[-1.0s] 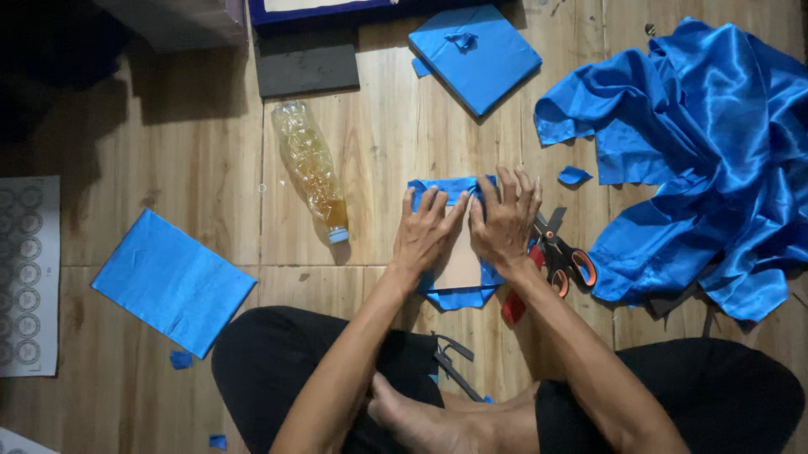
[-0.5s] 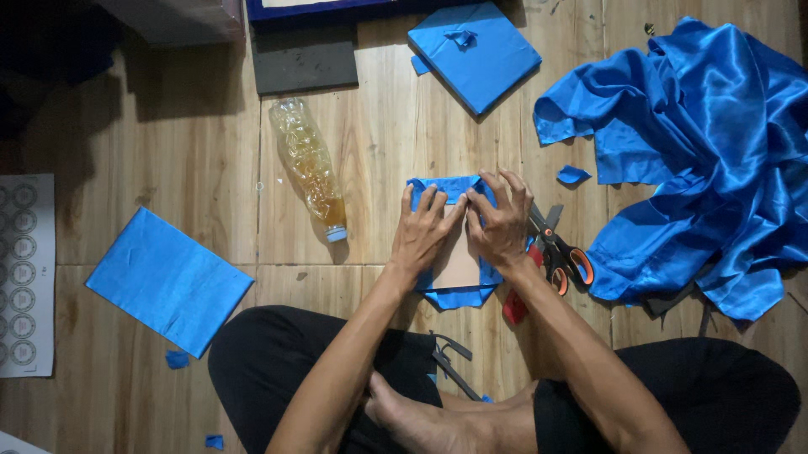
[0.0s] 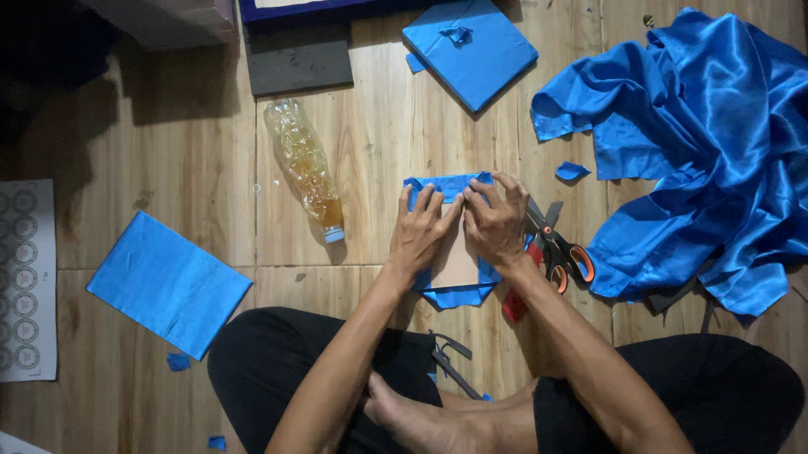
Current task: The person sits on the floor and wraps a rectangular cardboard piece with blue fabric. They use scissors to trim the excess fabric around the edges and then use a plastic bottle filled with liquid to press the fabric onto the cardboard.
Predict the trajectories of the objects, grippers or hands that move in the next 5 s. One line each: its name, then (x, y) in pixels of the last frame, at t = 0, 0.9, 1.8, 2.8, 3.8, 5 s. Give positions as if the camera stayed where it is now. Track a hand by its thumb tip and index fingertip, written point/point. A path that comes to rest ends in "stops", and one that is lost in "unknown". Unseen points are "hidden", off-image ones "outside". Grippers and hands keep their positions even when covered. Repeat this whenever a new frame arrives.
cardboard piece wrapped in blue fabric: (454, 241) (454, 240) (454, 241) (453, 243) (452, 250) (438, 262)
left hand: (445, 221)/(464, 207) (448, 215)/(452, 206) (445, 214)/(448, 215) (439, 219)/(443, 197) (412, 245)/(416, 211) (451, 313)/(454, 315)
right hand: (470, 213)/(466, 200) (472, 211)/(467, 200) (473, 209)/(471, 201) (468, 211)/(464, 194) (467, 217)/(471, 213) (475, 247)/(498, 228)

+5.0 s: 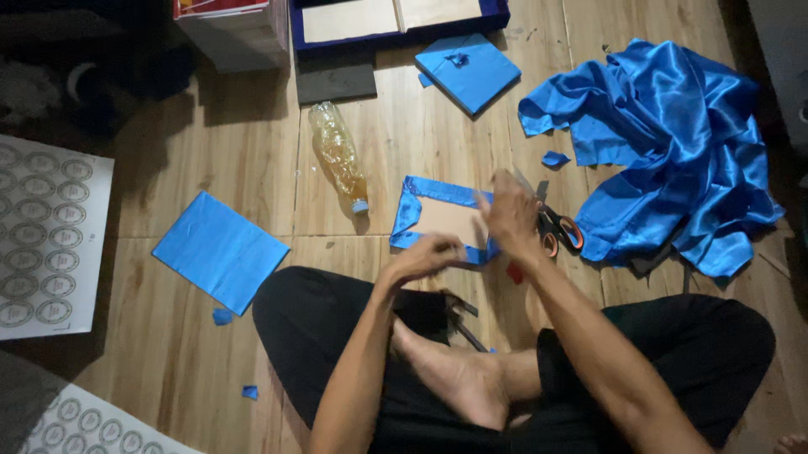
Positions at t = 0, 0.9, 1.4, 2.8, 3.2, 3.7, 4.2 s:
cardboard piece wrapped in blue fabric: (444, 221) (437, 213) (436, 211) (429, 218) stops
plastic bottle with yellow liquid: (338, 156) (338, 156) (340, 153) (437, 141) (439, 133) (439, 133) (452, 157)
left hand: (456, 261)/(459, 265) (415, 221)/(403, 212) (354, 166)/(334, 182) (446, 231)/(447, 222) (451, 220)/(442, 216) (446, 235)/(449, 222) (455, 241)/(446, 213)
right hand: (475, 208)/(492, 192) (472, 216)/(492, 196) (449, 211)/(460, 201) (404, 177)/(412, 158) (406, 173)/(415, 156) (400, 171)/(414, 155) (415, 179)/(421, 180)

